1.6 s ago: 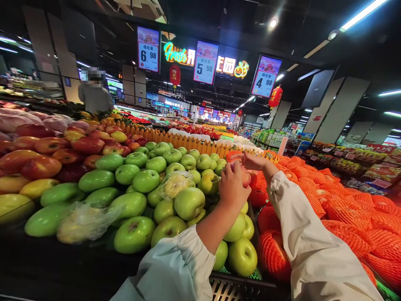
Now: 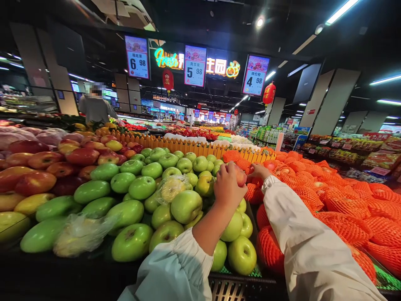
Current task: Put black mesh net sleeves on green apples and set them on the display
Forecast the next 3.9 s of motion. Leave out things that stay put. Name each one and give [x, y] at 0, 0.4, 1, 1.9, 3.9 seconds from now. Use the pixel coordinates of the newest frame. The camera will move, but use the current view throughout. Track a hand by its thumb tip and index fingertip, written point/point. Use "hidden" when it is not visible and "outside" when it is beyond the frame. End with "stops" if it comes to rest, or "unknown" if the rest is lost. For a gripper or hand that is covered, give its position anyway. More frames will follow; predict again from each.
red apple: [239, 175] [239, 176] [241, 177] [236, 167] [235, 168]
orange-red foam net sleeve: [231, 156] [229, 155] [230, 145] [250, 186] [272, 173]
left hand: [242, 185]/[233, 165] [242, 185]/[233, 164] [243, 185]/[234, 164] [251, 169]/[231, 160] [247, 169]/[230, 163]

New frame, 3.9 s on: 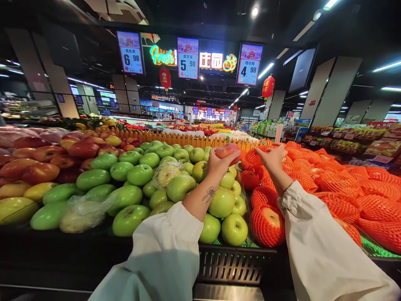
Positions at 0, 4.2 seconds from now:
red apple: [228, 153] [246, 156]
orange-red foam net sleeve: [262, 153] [226, 157]

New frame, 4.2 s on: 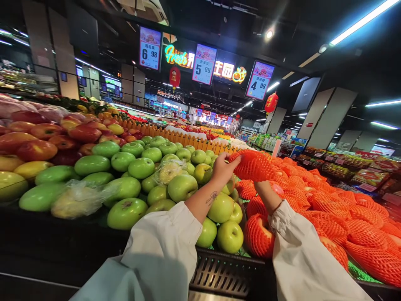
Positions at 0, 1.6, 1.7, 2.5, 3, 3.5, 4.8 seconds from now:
red apple: [249, 166] [252, 166] [250, 163] [251, 166] [258, 162] [253, 166] [253, 170]
left hand: [242, 155]/[233, 160] [251, 161]/[246, 162] [246, 156]/[239, 161] [248, 158]/[238, 158] [250, 155]/[241, 164] [249, 156]/[236, 169] [244, 181]/[245, 150]

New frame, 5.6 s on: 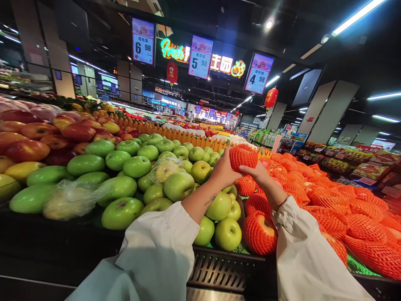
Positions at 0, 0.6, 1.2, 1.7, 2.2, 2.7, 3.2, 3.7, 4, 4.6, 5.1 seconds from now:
orange-red foam net sleeve: hidden hidden hidden hidden hidden hidden hidden [240, 135] [247, 151] [239, 168] [239, 156]
left hand: [245, 174]/[235, 149] [242, 185]/[234, 182] stops

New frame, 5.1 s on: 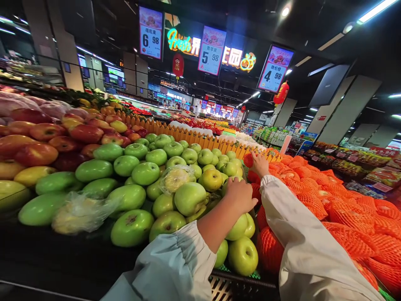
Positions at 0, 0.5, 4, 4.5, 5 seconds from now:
orange-red foam net sleeve: [249, 160] [246, 163] [258, 164] [272, 183] [254, 178]
red apple: hidden hidden [260, 168] [274, 184] [256, 175]
left hand: [258, 200]/[247, 192] [257, 200]/[247, 192] [251, 162]/[246, 158] [269, 172]/[259, 171] [245, 159]/[242, 163]
right hand: [248, 168]/[252, 153] [248, 169]/[250, 158] [272, 158]/[270, 158] unknown

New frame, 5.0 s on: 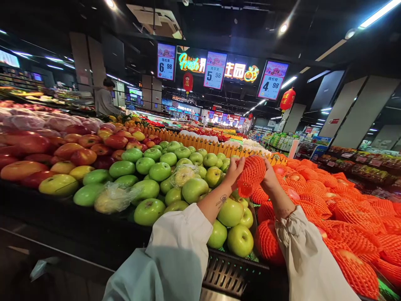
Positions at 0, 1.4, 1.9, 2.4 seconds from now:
orange-red foam net sleeve: [251, 175] [249, 167] [252, 171] [248, 168]
red apple: [253, 172] [247, 166] [250, 171] [248, 168]
left hand: [243, 158]/[241, 162] [230, 150]/[241, 154] [239, 153]/[246, 161] [231, 149]/[244, 156]
right hand: [249, 170]/[255, 158] [257, 164]/[255, 167] [253, 166]/[255, 162] [261, 161]/[250, 165]

